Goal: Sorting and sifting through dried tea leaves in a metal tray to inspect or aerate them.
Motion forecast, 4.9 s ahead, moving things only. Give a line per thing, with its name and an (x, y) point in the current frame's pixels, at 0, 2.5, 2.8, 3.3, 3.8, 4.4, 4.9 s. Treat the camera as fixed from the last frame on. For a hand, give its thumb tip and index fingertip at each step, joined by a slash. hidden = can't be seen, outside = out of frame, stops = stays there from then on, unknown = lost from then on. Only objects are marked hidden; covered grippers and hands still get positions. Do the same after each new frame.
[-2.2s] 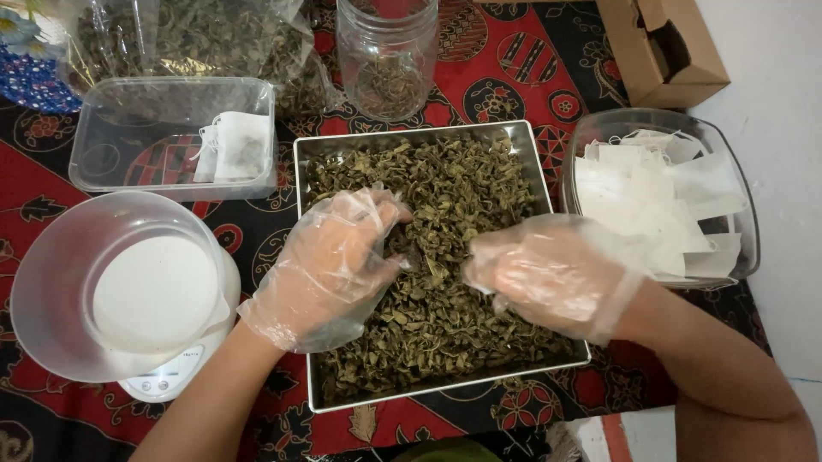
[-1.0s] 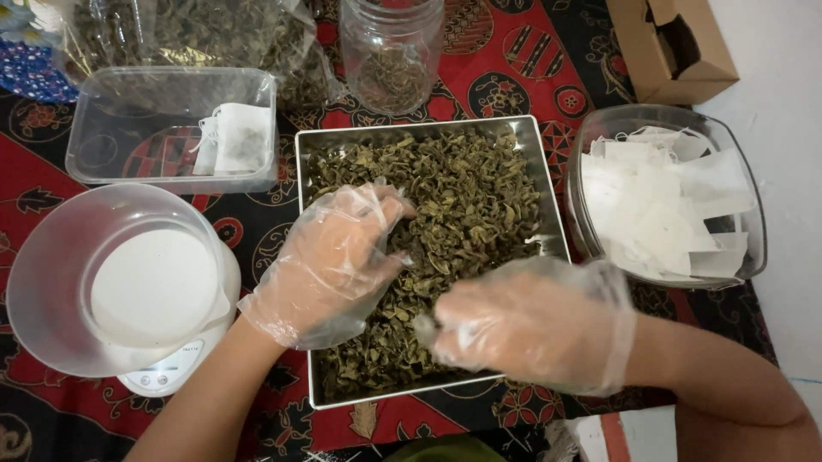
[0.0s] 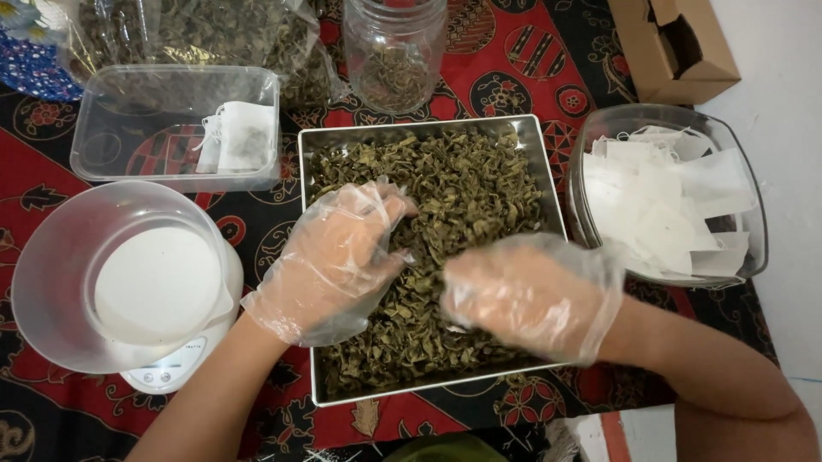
dried tea leaves: (430, 257) (449, 257) (447, 257) (501, 226) (546, 191) (529, 194) (473, 218)
left hand: (404, 253)/(408, 212) (395, 245)/(408, 215) (391, 241)/(407, 215) (411, 226)/(422, 204) (408, 213)/(407, 210) (404, 201)/(394, 215) (388, 189)/(395, 186)
right hand: (601, 266)/(462, 265) (514, 215)/(480, 178) (495, 215)/(482, 212) (504, 237)/(482, 214) (526, 196)/(512, 175) (521, 201)/(498, 171) (511, 205)/(482, 178)

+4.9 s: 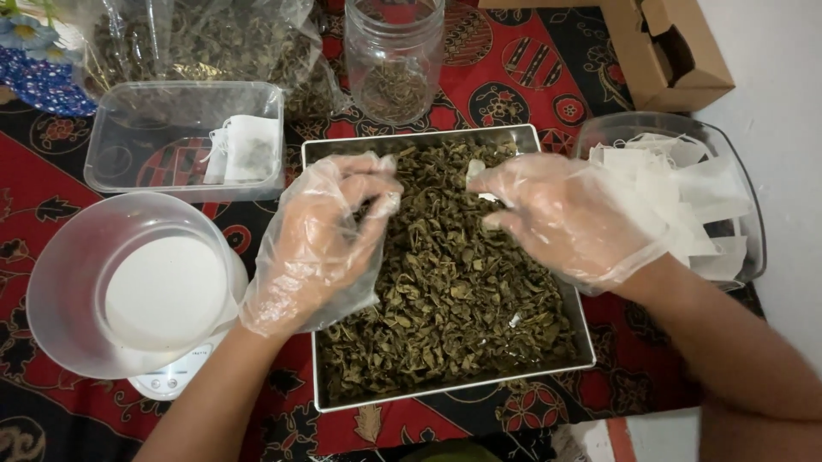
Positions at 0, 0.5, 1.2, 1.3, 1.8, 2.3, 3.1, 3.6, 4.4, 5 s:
dried tea leaves: (469, 225) (448, 241) (445, 226) (442, 226) (442, 185) (460, 199) (452, 207) (450, 220) (446, 223) (429, 229)
left hand: (386, 197)/(393, 195) (368, 192)/(377, 179) (355, 182)/(368, 175) (344, 173)/(360, 162) (354, 184)/(372, 172) (397, 223)/(415, 194) (397, 219)/(410, 214) (410, 226)/(415, 217) (407, 234)/(410, 237) (418, 241)/(416, 235)
right hand: (506, 212)/(476, 185) (459, 190)/(455, 170) (428, 194)/(428, 169) (428, 205)/(403, 167) (442, 211)/(415, 186) (467, 223)/(423, 202) (463, 219)/(422, 201) (458, 230)/(414, 205) (457, 236)/(430, 199) (439, 229)/(429, 223)

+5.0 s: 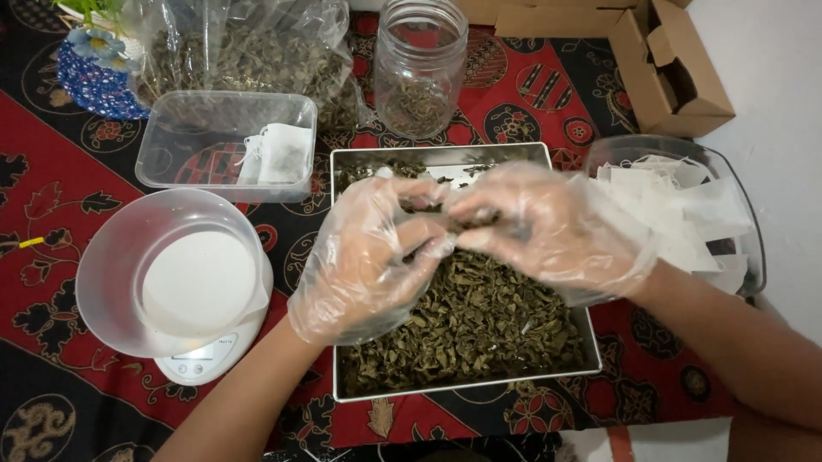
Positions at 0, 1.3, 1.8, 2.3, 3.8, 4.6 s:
dried tea leaves: (452, 226) (464, 256) (448, 224) (455, 282) (454, 268) (455, 266)
left hand: (444, 234)/(442, 229) (428, 220)/(431, 220) (433, 228)/(439, 224) (351, 174)/(382, 183) (350, 172)/(371, 170) (328, 164)/(341, 151)
right hand: (462, 225)/(453, 220) (501, 211)/(477, 216) (463, 207)/(450, 218) (441, 234)/(439, 239) (445, 144)/(411, 155) (471, 191)/(436, 169)

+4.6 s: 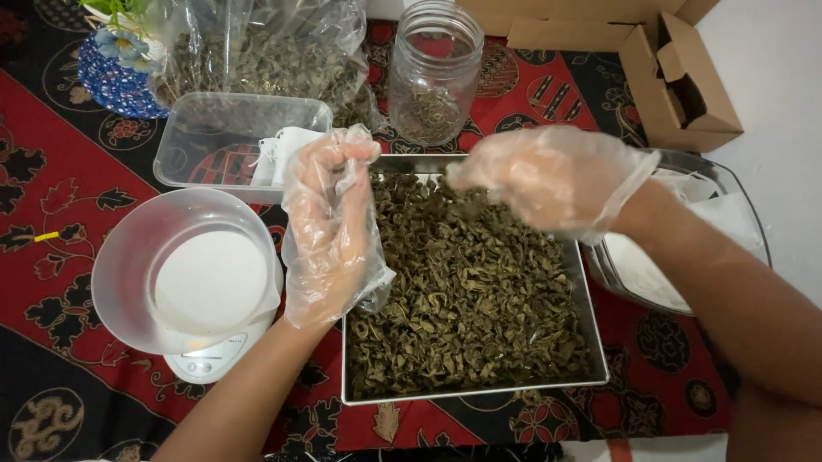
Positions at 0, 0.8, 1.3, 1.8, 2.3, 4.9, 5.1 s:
dried tea leaves: (470, 272) (462, 274) (460, 281) (487, 211) (493, 235) (461, 296) (461, 277)
left hand: (353, 169)/(366, 156) (351, 171)/(363, 152) (351, 175)/(368, 155) (357, 170)/(374, 158) (360, 172)/(376, 157) (377, 176)/(391, 172) (408, 189)/(414, 192)
right hand: (488, 199)/(454, 176) (514, 199)/(466, 189) (455, 287)/(414, 226) (483, 233)/(467, 224) (477, 219)/(463, 232) (443, 277)/(427, 278) (453, 275)/(445, 274)

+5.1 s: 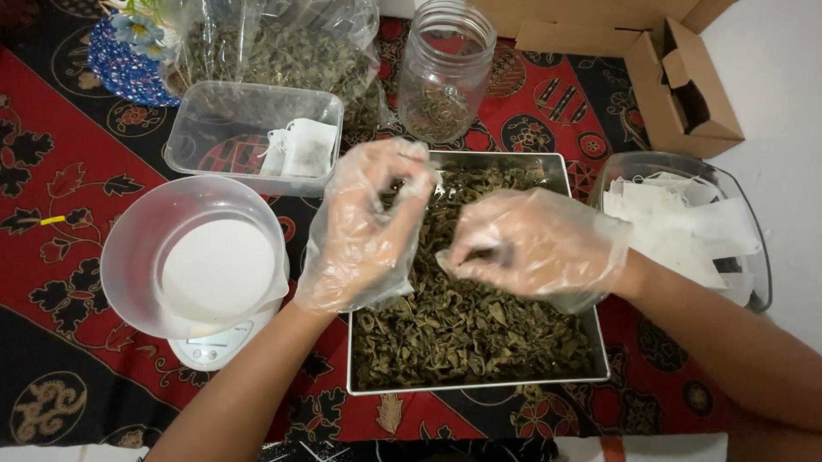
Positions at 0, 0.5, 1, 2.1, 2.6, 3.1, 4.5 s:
dried tea leaves: (469, 269) (471, 263) (463, 282) (464, 225) (476, 246) (475, 275) (475, 275)
left hand: (421, 180)/(426, 182) (432, 194)/(435, 199) (428, 191)/(431, 194) (459, 230)/(463, 228) (454, 244)/(457, 260) (456, 235)/(449, 236) (446, 214)/(439, 206)
right hand: (461, 267)/(452, 266) (466, 257)/(461, 251) (438, 262)/(432, 269) (470, 212)/(470, 216) (480, 248)/(481, 246) (498, 137)/(495, 143) (484, 15)/(500, 21)

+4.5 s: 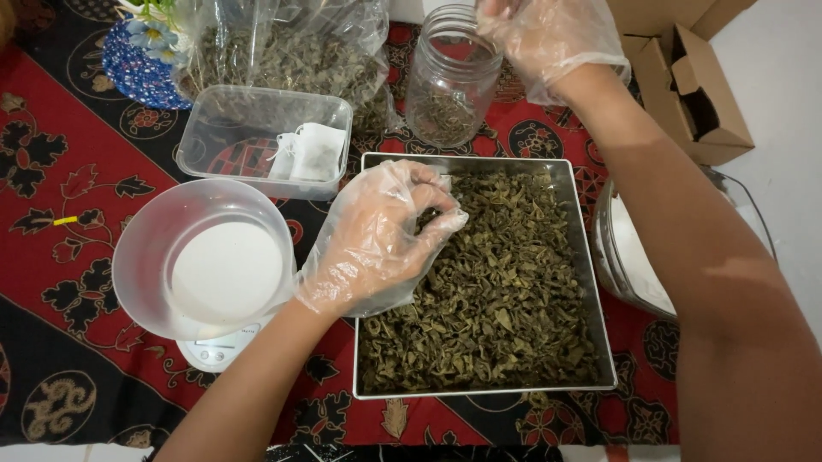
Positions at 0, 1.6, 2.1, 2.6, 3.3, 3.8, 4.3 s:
left hand: (458, 218)/(450, 210) (382, 155)/(399, 140) (365, 149)/(383, 140) (359, 152)/(379, 141) (413, 168)/(419, 175) (432, 202)/(450, 200) (438, 208)/(438, 205)
right hand: (497, 21)/(513, 27) (519, 251)/(482, 223) (519, 240)/(482, 222) (587, 242)/(513, 185) (467, 183)/(458, 191) (466, 198)/(457, 200) (483, 180)/(472, 183)

